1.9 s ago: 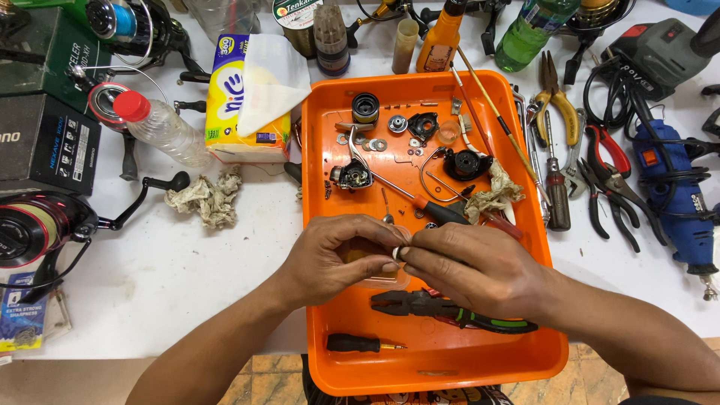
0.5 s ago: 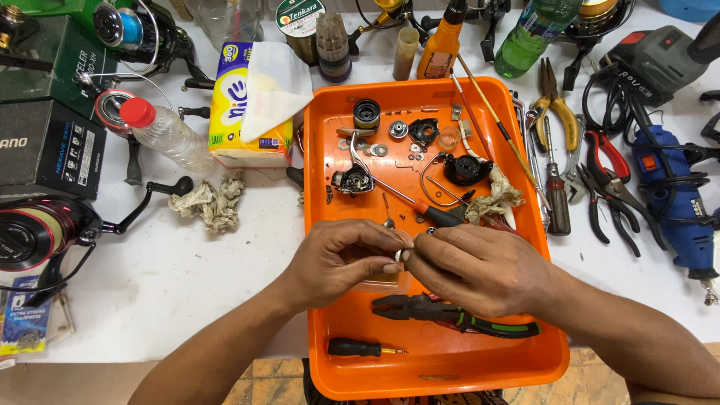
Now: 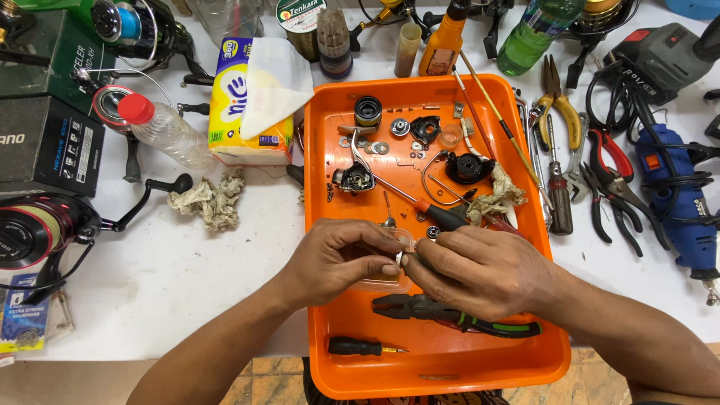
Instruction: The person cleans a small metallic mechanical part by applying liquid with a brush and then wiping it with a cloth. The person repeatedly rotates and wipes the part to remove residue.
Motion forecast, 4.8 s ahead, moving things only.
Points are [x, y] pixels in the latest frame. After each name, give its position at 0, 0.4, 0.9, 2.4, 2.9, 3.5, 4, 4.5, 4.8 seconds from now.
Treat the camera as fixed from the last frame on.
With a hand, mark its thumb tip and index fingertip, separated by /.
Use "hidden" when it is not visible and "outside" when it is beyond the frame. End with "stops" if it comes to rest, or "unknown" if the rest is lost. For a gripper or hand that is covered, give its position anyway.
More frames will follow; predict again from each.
left hand: [397, 267]/[402, 249] [397, 264]/[404, 248] [399, 264]/[404, 250] [399, 263]/[408, 245] [399, 261]/[409, 248] [396, 255]/[404, 232] [402, 266]/[407, 242] [404, 266]/[411, 247] [403, 266]/[410, 249]
right hand: [418, 266]/[411, 264] [418, 271]/[410, 268] [424, 263]/[402, 265] [424, 271]/[404, 267] [414, 272]/[409, 269] [430, 249]/[414, 252] [420, 252]/[414, 262] [418, 259]/[412, 269] [425, 270]/[412, 269]

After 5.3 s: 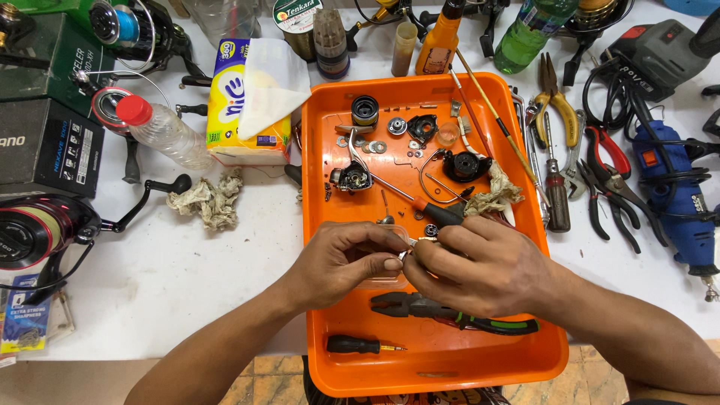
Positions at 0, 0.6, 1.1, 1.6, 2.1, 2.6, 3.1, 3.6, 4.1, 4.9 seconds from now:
left hand: [399, 261]/[407, 246] [400, 256]/[404, 234] [402, 262]/[409, 240] [404, 272]/[407, 252] [399, 267]/[402, 248] [400, 271]/[403, 252] [402, 278]/[404, 258] [405, 278]/[402, 262] [404, 277]/[398, 260] [402, 262]/[402, 262]
right hand: [412, 264]/[409, 271] [418, 246]/[411, 248] [417, 257]/[413, 263] [418, 252]/[406, 263] [430, 249]/[419, 254] [416, 271]/[413, 274] [424, 273]/[408, 265] [417, 265]/[403, 271] [412, 263]/[403, 264] [405, 251]/[398, 258]

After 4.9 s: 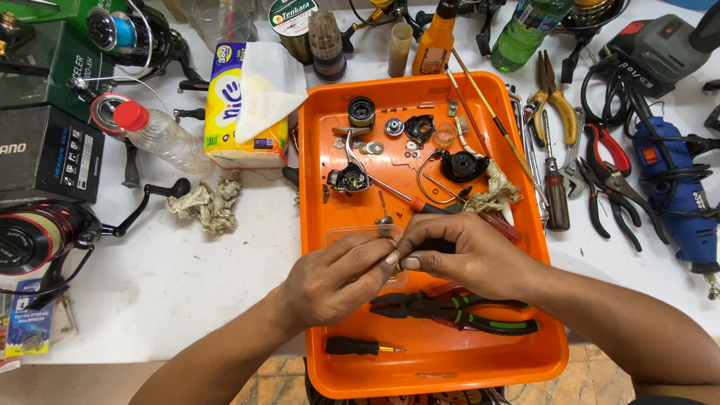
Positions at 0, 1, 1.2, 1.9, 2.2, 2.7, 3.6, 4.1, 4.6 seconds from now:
left hand: [397, 264]/[397, 264] [400, 283]/[391, 263] [394, 273]/[394, 269] [393, 286]/[396, 272] [406, 278]/[398, 261] [394, 273]/[377, 277] [406, 277]/[398, 262] [401, 270]/[396, 265] [395, 275]/[393, 261]
right hand: [401, 253]/[394, 259] [415, 264]/[397, 276] [403, 262]/[396, 266] [409, 284]/[397, 285] [408, 259]/[397, 268] [405, 269]/[399, 267] [409, 261]/[396, 269] [403, 263]/[392, 267] [423, 270]/[400, 271]

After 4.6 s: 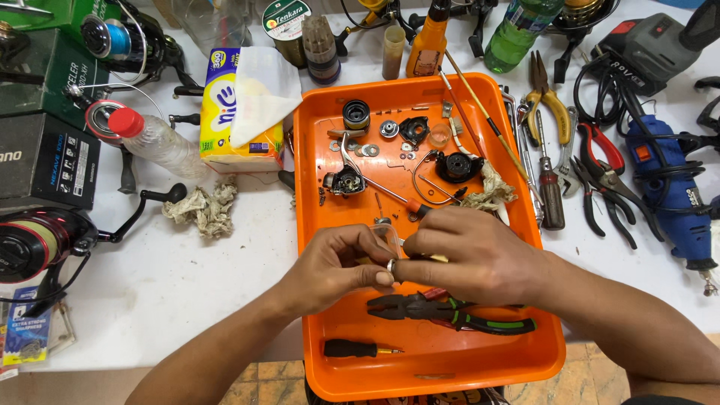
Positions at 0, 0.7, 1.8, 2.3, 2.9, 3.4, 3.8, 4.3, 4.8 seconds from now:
small olive-grey abrasive cloth strip: [403, 266] [428, 257] [399, 267] [426, 254] [442, 261] [392, 274] [394, 272] [397, 270] [419, 250]
left hand: [391, 276]/[389, 263] [392, 279]/[383, 266] [388, 277]/[385, 265] [392, 275]/[392, 268] [380, 284]/[383, 263] [382, 289]/[390, 265] [388, 284]/[390, 268] [392, 281]/[389, 265] [392, 264]/[395, 259]
right hand: [417, 271]/[395, 273] [397, 268]/[392, 268] [400, 263]/[387, 274] [394, 265]/[386, 269] [408, 261]/[396, 260] [408, 285]/[403, 280] [412, 280]/[393, 269] [405, 277]/[395, 269] [397, 260]/[390, 260]

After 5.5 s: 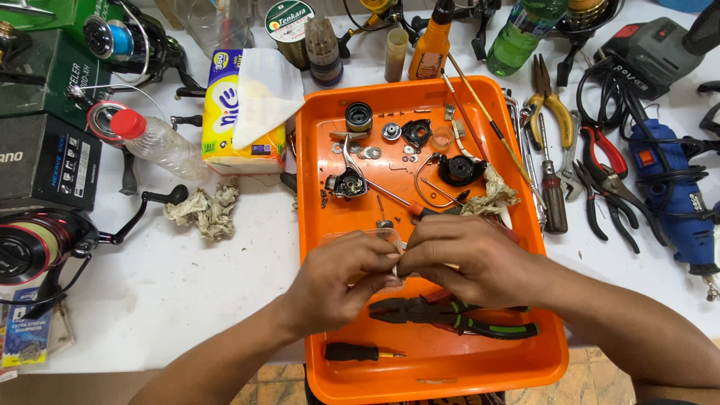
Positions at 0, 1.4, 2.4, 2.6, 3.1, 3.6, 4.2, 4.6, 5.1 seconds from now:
small olive-grey abrasive cloth strip: hidden hidden hidden hidden [392, 262] [392, 263] [392, 267] [437, 252] [431, 266]
left hand: [403, 274]/[402, 263] [395, 275]/[386, 269] [383, 269]/[392, 254] [389, 278]/[389, 251] [392, 275]/[383, 233] [391, 274]/[381, 228] [388, 274]/[379, 226] [392, 274]/[383, 245] [399, 281]/[392, 259]
right hand: [413, 266]/[401, 274] [405, 262]/[399, 267] [437, 247]/[414, 250] [415, 250]/[406, 239] [420, 270]/[388, 253] [415, 271]/[386, 251] [409, 276]/[386, 257] [427, 231]/[420, 229] [420, 246]/[416, 245]

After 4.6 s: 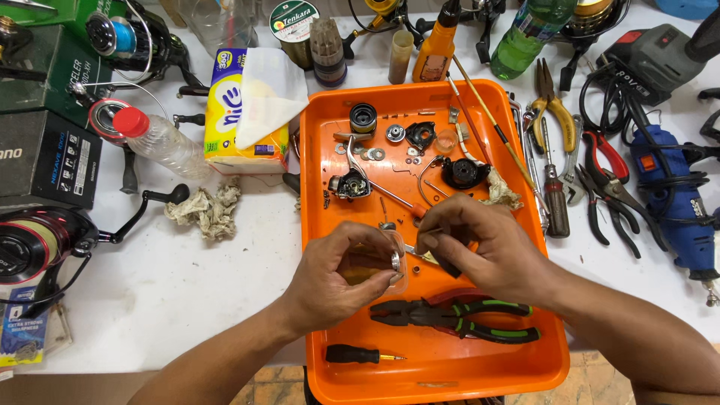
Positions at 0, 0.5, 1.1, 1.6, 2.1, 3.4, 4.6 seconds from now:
small olive-grey abrasive cloth strip: [442, 256] [435, 270] [413, 244] [387, 273] [388, 278] [391, 286] [412, 241]
left hand: [397, 278]/[388, 249] [404, 285]/[397, 263] [398, 278]/[388, 268] [407, 278]/[401, 271] [402, 276]/[403, 273] [404, 280]/[400, 282] [393, 277]/[386, 266]
right hand: [432, 236]/[425, 233] [425, 250]/[420, 249] [432, 263]/[425, 234] [407, 272]/[402, 263] [408, 278]/[407, 270] [408, 281]/[418, 273] [437, 249]/[426, 243]

